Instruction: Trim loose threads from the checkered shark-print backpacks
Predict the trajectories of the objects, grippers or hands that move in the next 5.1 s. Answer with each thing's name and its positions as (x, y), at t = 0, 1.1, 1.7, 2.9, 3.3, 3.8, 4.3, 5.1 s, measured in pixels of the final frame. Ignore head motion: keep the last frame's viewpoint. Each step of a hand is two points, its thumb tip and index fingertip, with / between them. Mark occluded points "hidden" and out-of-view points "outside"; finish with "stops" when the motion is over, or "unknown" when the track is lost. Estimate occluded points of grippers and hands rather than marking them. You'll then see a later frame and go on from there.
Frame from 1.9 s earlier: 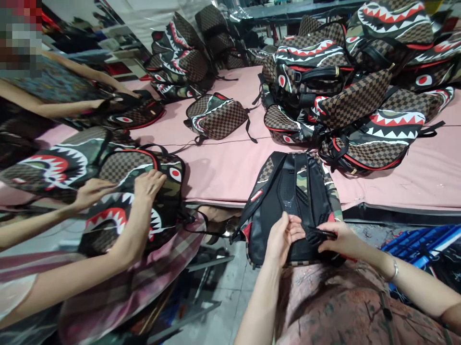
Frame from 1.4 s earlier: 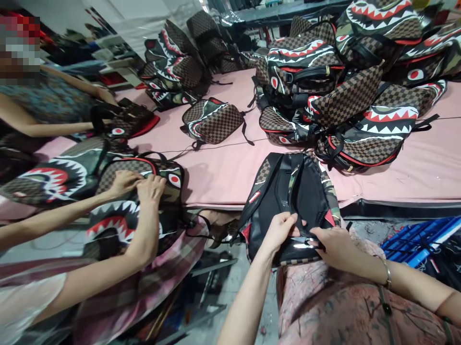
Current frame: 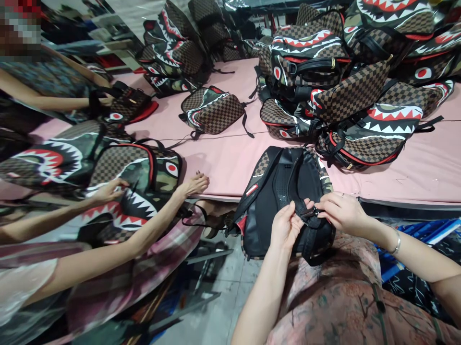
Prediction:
left hand: (296, 202)/(302, 203) (299, 203)/(304, 204) (300, 203)/(304, 204) (303, 203)/(307, 204) (303, 203)/(306, 204) (300, 204)/(304, 204) (287, 203)/(291, 201) (311, 220)/(315, 216)
right hand: (319, 215)/(314, 208) (321, 215)/(319, 211) (322, 214)/(320, 211) (324, 214)/(322, 210) (322, 216)/(323, 213) (322, 215)/(321, 212) (308, 226)/(310, 218) (313, 224)/(316, 219)

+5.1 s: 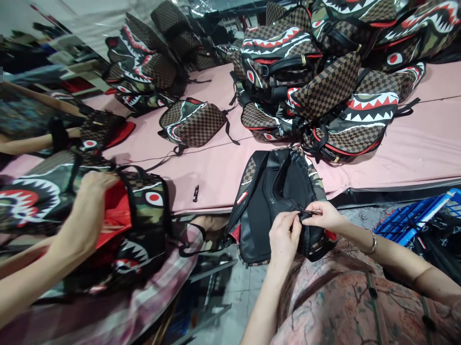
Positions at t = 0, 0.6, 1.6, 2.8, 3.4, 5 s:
red-handled thread snips: (314, 213) (323, 211) (332, 212) (330, 215) (332, 212) (320, 215)
left hand: (299, 219)/(303, 214) (310, 216)/(308, 218) (314, 217)/(313, 215) (304, 203)/(297, 219) (306, 207)/(302, 220) (243, 249)/(229, 214)
right hand: (302, 223)/(306, 217) (313, 220)/(315, 208) (328, 214)/(324, 213) (328, 221)/(324, 213) (330, 212)/(326, 210) (311, 211)/(308, 202)

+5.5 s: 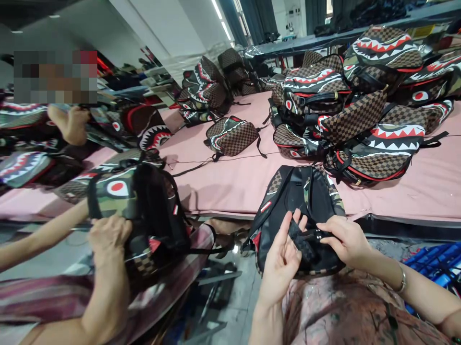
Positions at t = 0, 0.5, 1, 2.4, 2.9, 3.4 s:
checkered shark-print backpack: (300, 217) (302, 216) (302, 216) (302, 199) (301, 199) (294, 223)
red-handled thread snips: (324, 234) (327, 232) (335, 226) (326, 230) (323, 233) (323, 233)
left hand: (304, 249)/(291, 214) (312, 244)/(298, 211) (312, 236)/(321, 239) unknown
right hand: (323, 238)/(316, 229) (325, 234)/(319, 228) (332, 229)/(327, 223) (316, 234)/(314, 228) (312, 238)/(310, 232) (318, 238)/(313, 232)

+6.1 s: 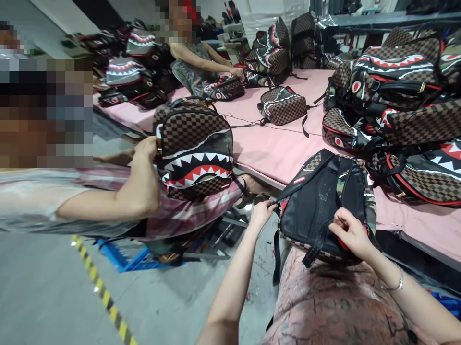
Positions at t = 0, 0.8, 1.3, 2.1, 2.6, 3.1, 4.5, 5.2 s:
checkered shark-print backpack: (326, 206) (331, 202) (333, 203) (334, 202) (336, 202) (338, 203) (336, 202) (334, 208)
red-handled thread snips: hidden (309, 216) (309, 218) (313, 212) (313, 214) (314, 219) (308, 212) (359, 228)
left hand: (275, 205)/(273, 203) (285, 200)/(283, 198) (288, 203)/(290, 205) (296, 209)/(295, 206) (298, 211)/(298, 208) (298, 210)/(298, 208) (293, 203)/(292, 205) (283, 209)/(286, 207)

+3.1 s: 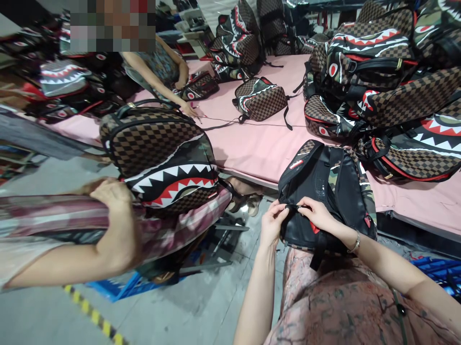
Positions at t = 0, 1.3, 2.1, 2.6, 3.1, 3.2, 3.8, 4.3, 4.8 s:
checkered shark-print backpack: (328, 196) (327, 196) (324, 202) (324, 205) (322, 144) (322, 162) (349, 148) (374, 141) (372, 143)
red-handled thread snips: (306, 216) (299, 209) (352, 218) (368, 213) (374, 204) (376, 202) (391, 182) (412, 141) (394, 131)
left hand: (288, 210)/(288, 207) (283, 203)/(281, 205) (273, 211)/(275, 209) (284, 190)/(285, 191) (271, 154)/(249, 131) (272, 130)/(247, 90) (330, 133)/(331, 100) (372, 91)/(368, 101) (368, 89)/(362, 103)
right hand: (299, 208)/(298, 210) (299, 209)/(295, 205) (345, 206)/(345, 198) (362, 196)/(360, 199) (359, 195)/(374, 178) (346, 202)/(355, 187) (380, 178)/(383, 166) (397, 136)/(399, 122) (385, 127)/(381, 125)

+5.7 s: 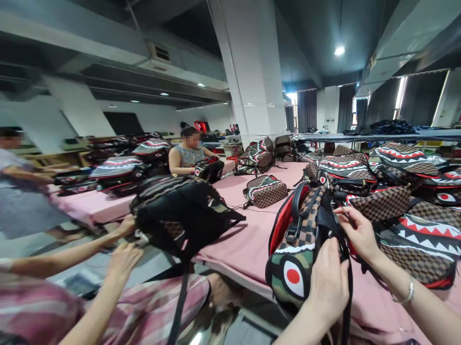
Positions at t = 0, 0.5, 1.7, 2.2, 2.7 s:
checkered shark-print backpack: (304, 249) (297, 265) (312, 263) stops
red-handled thread snips: (344, 218) (324, 234) (331, 233) (336, 231) (334, 237)
left hand: (341, 262)/(339, 239) (274, 248)/(274, 240) (309, 245)/(294, 217) (306, 237)/(304, 223) (306, 233)/(304, 234)
right hand: (340, 216)/(336, 212) (321, 238)/(309, 226) (329, 233)/(328, 230) (332, 236)/(331, 227) (329, 241)/(334, 240)

